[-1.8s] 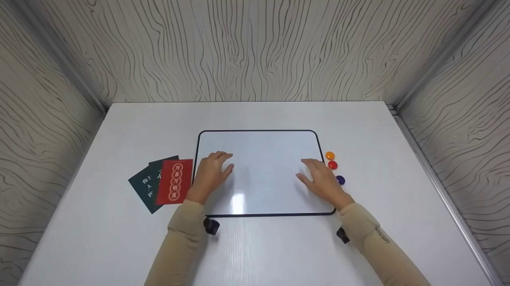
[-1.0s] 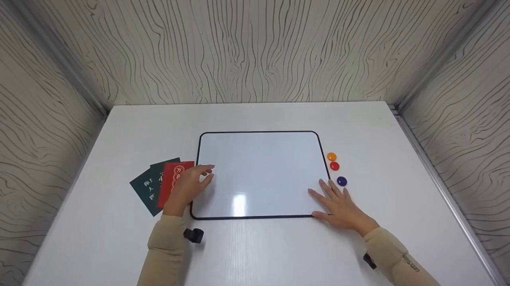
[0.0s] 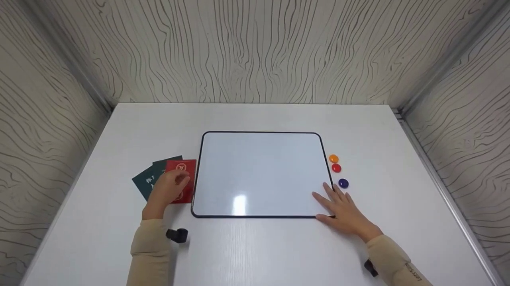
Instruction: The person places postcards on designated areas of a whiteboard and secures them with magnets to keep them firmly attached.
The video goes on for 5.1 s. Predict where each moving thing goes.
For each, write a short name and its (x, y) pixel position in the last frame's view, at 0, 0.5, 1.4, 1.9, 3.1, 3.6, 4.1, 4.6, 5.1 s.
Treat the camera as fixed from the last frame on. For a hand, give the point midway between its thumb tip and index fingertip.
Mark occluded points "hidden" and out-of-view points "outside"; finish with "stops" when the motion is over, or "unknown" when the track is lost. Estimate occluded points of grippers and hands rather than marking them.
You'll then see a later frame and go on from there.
red postcard: (180, 181) (180, 181) (179, 181) (179, 181) (177, 179) (176, 177) (181, 173) (193, 172) (205, 171)
left hand: (195, 184) (183, 186) (173, 195) (173, 197) (172, 192) (171, 189) (175, 185) (185, 183) (198, 182)

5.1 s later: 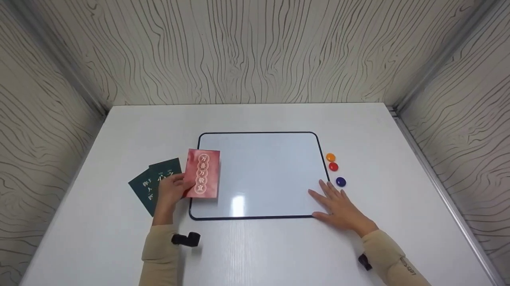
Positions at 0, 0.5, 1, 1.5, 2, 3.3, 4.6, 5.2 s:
red postcard: (202, 173) (210, 175) (219, 175) (225, 176) (233, 176) (251, 178) (273, 180) (279, 180)
left hand: (196, 184) (204, 186) (214, 187) (220, 188) (229, 187) (247, 189) (270, 192) (276, 193)

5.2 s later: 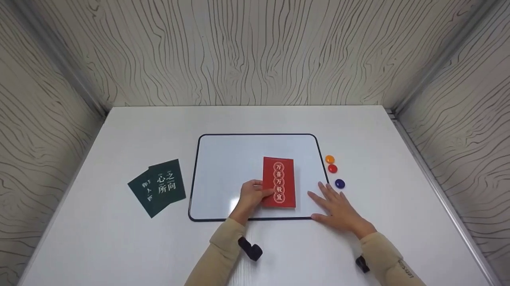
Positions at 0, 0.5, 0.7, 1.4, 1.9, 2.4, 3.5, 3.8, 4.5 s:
red postcard: (279, 182) (284, 185) (286, 186) (288, 188) stops
left hand: (276, 194) (282, 199) (283, 199) (286, 200) (288, 200) (286, 198) (287, 199) (287, 200) (291, 205)

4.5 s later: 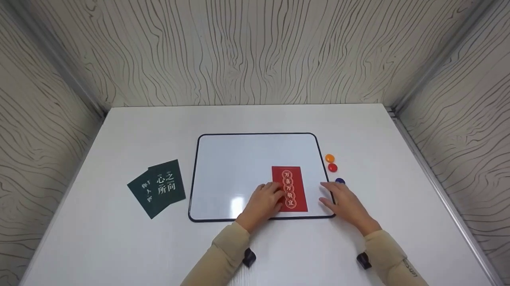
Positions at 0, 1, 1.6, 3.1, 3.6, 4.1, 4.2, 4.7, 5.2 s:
red postcard: (289, 189) (290, 189) (292, 190) (303, 189) stops
left hand: (291, 204) (296, 210) (299, 211) (312, 211) (312, 211) unknown
right hand: (326, 199) (337, 188) (342, 182) (341, 175) (340, 175) (338, 175) stops

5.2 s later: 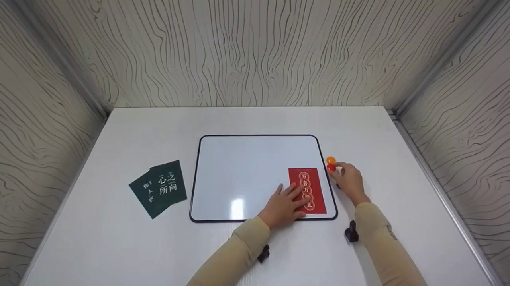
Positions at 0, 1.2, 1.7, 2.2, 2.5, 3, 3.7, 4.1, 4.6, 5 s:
red round magnet: (331, 168) (318, 167) (312, 167) (309, 166) (309, 167) (305, 167) stops
right hand: (337, 175) (325, 174) (318, 174) (316, 174) (315, 175) (312, 174) (310, 174) (310, 174) (312, 176) (313, 177)

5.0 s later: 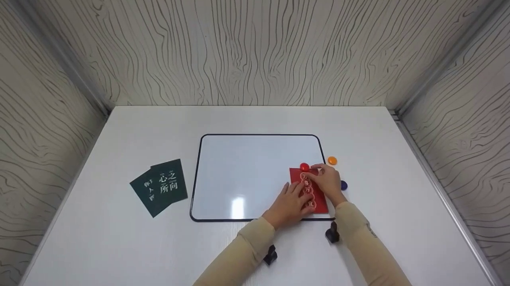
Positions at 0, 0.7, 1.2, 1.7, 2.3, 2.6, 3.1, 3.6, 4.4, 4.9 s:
left hand: (320, 209) (320, 207) (314, 205) (304, 202) (294, 200) (288, 198) (282, 197) (268, 192) (246, 183) (233, 180)
right hand: (314, 177) (316, 180) (316, 185) (316, 194) (314, 201) (314, 206) unknown

